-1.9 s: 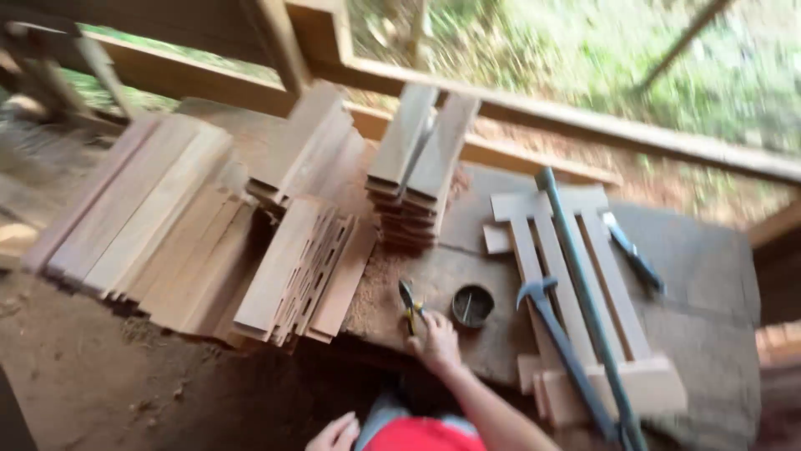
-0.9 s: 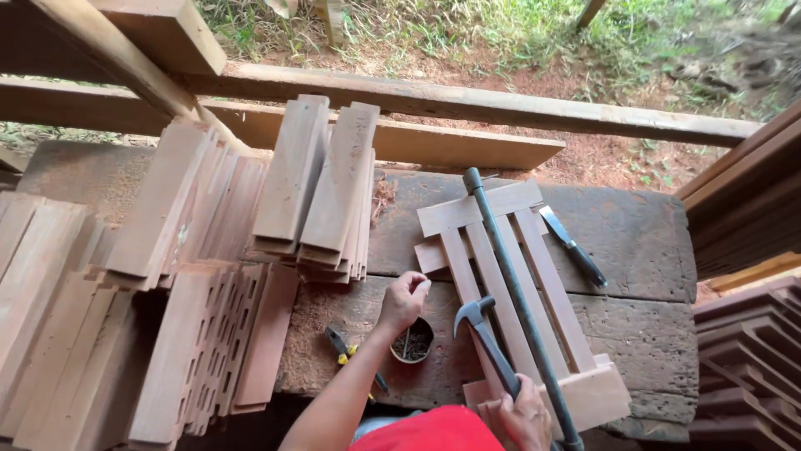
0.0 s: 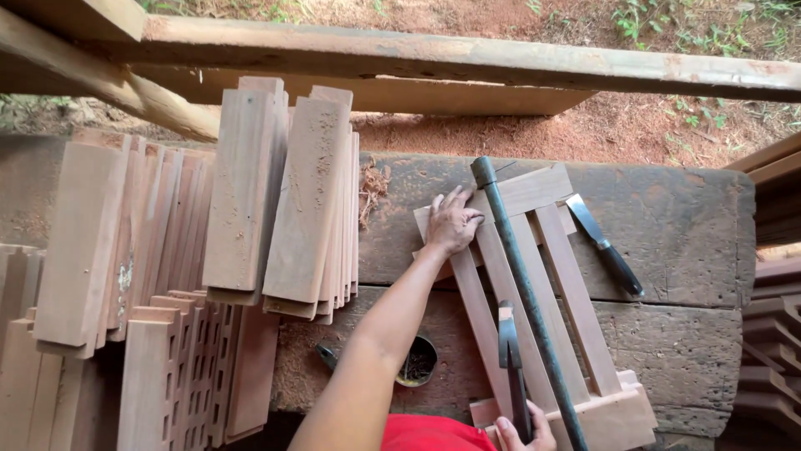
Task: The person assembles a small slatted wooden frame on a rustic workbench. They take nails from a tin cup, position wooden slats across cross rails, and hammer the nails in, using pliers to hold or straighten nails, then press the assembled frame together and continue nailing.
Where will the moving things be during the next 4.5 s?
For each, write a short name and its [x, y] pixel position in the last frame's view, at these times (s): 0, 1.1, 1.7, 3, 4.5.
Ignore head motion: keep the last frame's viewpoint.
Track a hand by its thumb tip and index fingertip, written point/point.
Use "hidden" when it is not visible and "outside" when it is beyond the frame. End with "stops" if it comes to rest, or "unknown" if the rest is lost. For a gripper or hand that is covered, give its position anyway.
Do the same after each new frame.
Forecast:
claw hammer: [514, 370] [502, 266] [499, 269] [530, 259] [496, 269]
left hand: [481, 218]/[482, 220] [478, 224]/[482, 223] [477, 221]/[481, 223] [461, 208]/[459, 194] [461, 210]/[459, 194]
right hand: [503, 424]/[518, 403] [500, 308]/[511, 296] [498, 309]/[510, 300] [518, 309]/[531, 300] [496, 306]/[507, 300]

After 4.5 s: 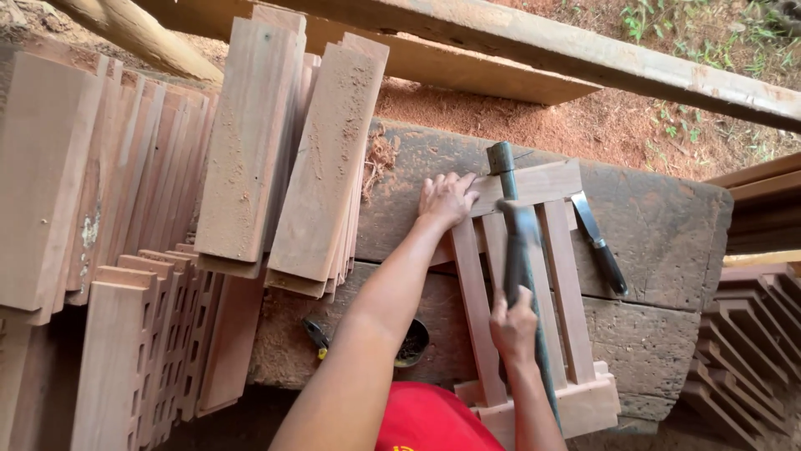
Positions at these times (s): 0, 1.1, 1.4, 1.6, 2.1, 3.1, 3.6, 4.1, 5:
yellow-handled pliers: [320, 343] [320, 343] [320, 343] [320, 343] [320, 343] [320, 343] [378, 402] [427, 401] outside
claw hammer: [514, 263] [510, 273] [497, 345] [484, 338] [471, 326] stops
small nail: hidden hidden hidden hidden hidden hidden [309, 416] outside hidden
left hand: [474, 194]/[472, 177] [475, 203]/[473, 179] [413, 335]/[417, 332] [410, 357]/[410, 337] [403, 357]/[403, 352] [325, 373]/[334, 356] [308, 418]/[315, 413] outside outside
right hand: [501, 297]/[512, 292] [501, 306]/[509, 306] [494, 388]/[508, 376] [483, 383]/[500, 367] [463, 346]/[483, 338] [325, 390]/[326, 371] outside/[353, 430] [397, 448]/[400, 431] [425, 448]/[456, 425]

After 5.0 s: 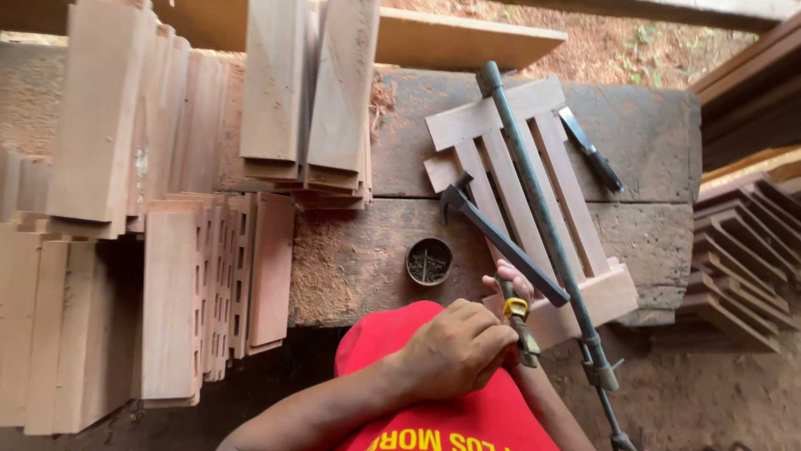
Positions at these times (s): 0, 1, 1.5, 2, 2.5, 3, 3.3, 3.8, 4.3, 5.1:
yellow-handled pliers: [517, 313] [537, 363] [562, 416] [552, 408] [553, 402] [543, 387] [530, 351] [484, 324] [433, 329] [393, 291]
left hand: [510, 352]/[513, 341] [526, 364]/[556, 331] [571, 412]/[603, 399] [574, 400]/[589, 394] [562, 400]/[580, 396] [560, 395]/[594, 361] [567, 351]/[557, 346] [492, 320]/[489, 310] [407, 327]/[418, 335] [376, 328]/[376, 322]
right hand: [484, 296]/[506, 268] [515, 336]/[540, 324] [543, 391]/[576, 384] [535, 381]/[568, 377] [531, 379]/[568, 369] [523, 380]/[553, 363] [509, 373]/[510, 352] [479, 342]/[483, 325] [441, 350]/[445, 341] [416, 305]/[422, 280]

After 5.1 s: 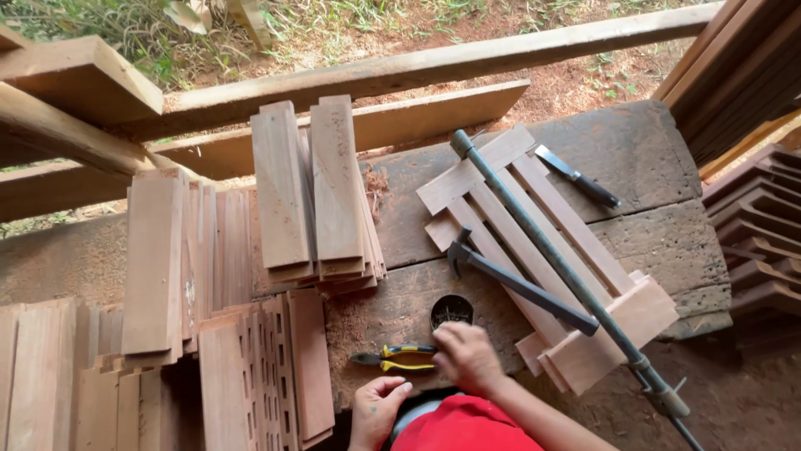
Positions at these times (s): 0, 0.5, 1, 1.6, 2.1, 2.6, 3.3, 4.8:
claw hammer: [516, 283] [513, 277] [582, 286] [597, 269] [596, 271] [581, 262] [588, 256] [552, 212]
left hand: [406, 389]/[406, 382] [465, 235]/[470, 226] [511, 145]/[515, 147] [500, 161]/[502, 156] [492, 157]/[503, 157] [493, 138]/[494, 130] [494, 160]/[503, 156] [486, 167]/[498, 167]
right hand: [438, 358]/[436, 332] [532, 289]/[535, 267] [594, 319]/[603, 297] [607, 285]/[607, 276] [603, 288]/[608, 275] [588, 280]/[594, 267] [595, 271]/[598, 255] [560, 215]/[560, 203]

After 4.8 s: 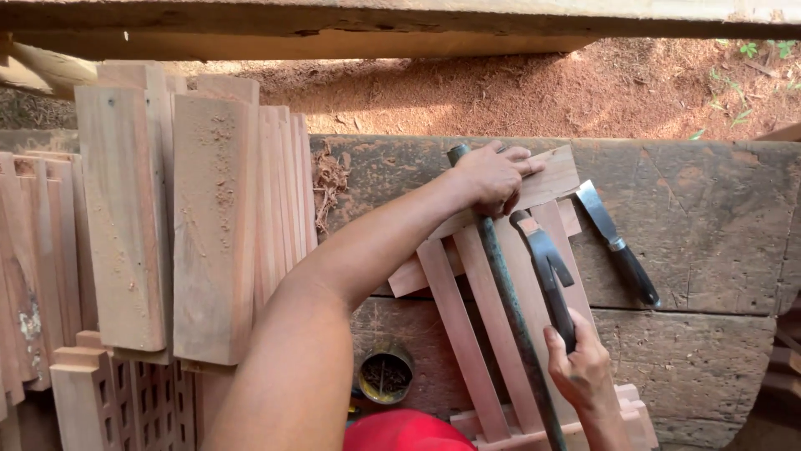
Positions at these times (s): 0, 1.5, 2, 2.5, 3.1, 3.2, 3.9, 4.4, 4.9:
claw hammer: [552, 291] [541, 286] [554, 293] [547, 286] [550, 255] [575, 274] [546, 257] [540, 273] [540, 270]
left hand: [491, 208]/[507, 213] [499, 220]/[510, 202] [496, 220]/[513, 205] [494, 146]/[499, 153] [496, 144]/[500, 151] [492, 144]/[498, 154] [497, 148]/[505, 152] [496, 145]/[502, 152] [496, 144]/[498, 143]
right hand: [553, 331]/[562, 311] [542, 327]/[552, 309] [550, 335]/[557, 322] [552, 329]/[562, 312] [551, 292]/[564, 277] [565, 321]/[576, 305] [542, 287]/[558, 283] [538, 300]/[554, 297] [536, 299]/[554, 298]

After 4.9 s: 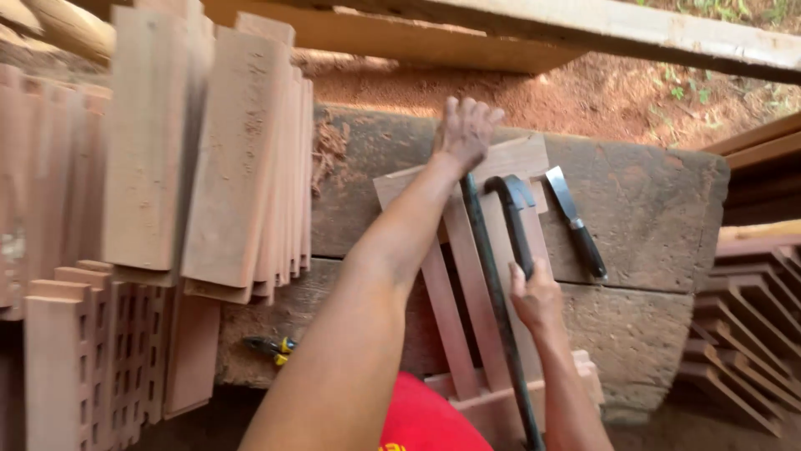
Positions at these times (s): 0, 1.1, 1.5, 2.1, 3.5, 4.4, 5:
yellow-handled pliers: [279, 350] [279, 350] [279, 350] [279, 350] [287, 424] outside outside
claw hammer: [518, 238] [433, 365] [427, 364] [405, 381] stops
left hand: [487, 123]/[488, 125] [360, 338]/[358, 331] [355, 354]/[356, 352] [243, 367]/[244, 352] outside outside outside
right hand: [513, 267]/[527, 268] [443, 378]/[457, 359] [437, 374]/[449, 355] [359, 385]/[359, 374] outside outside outside

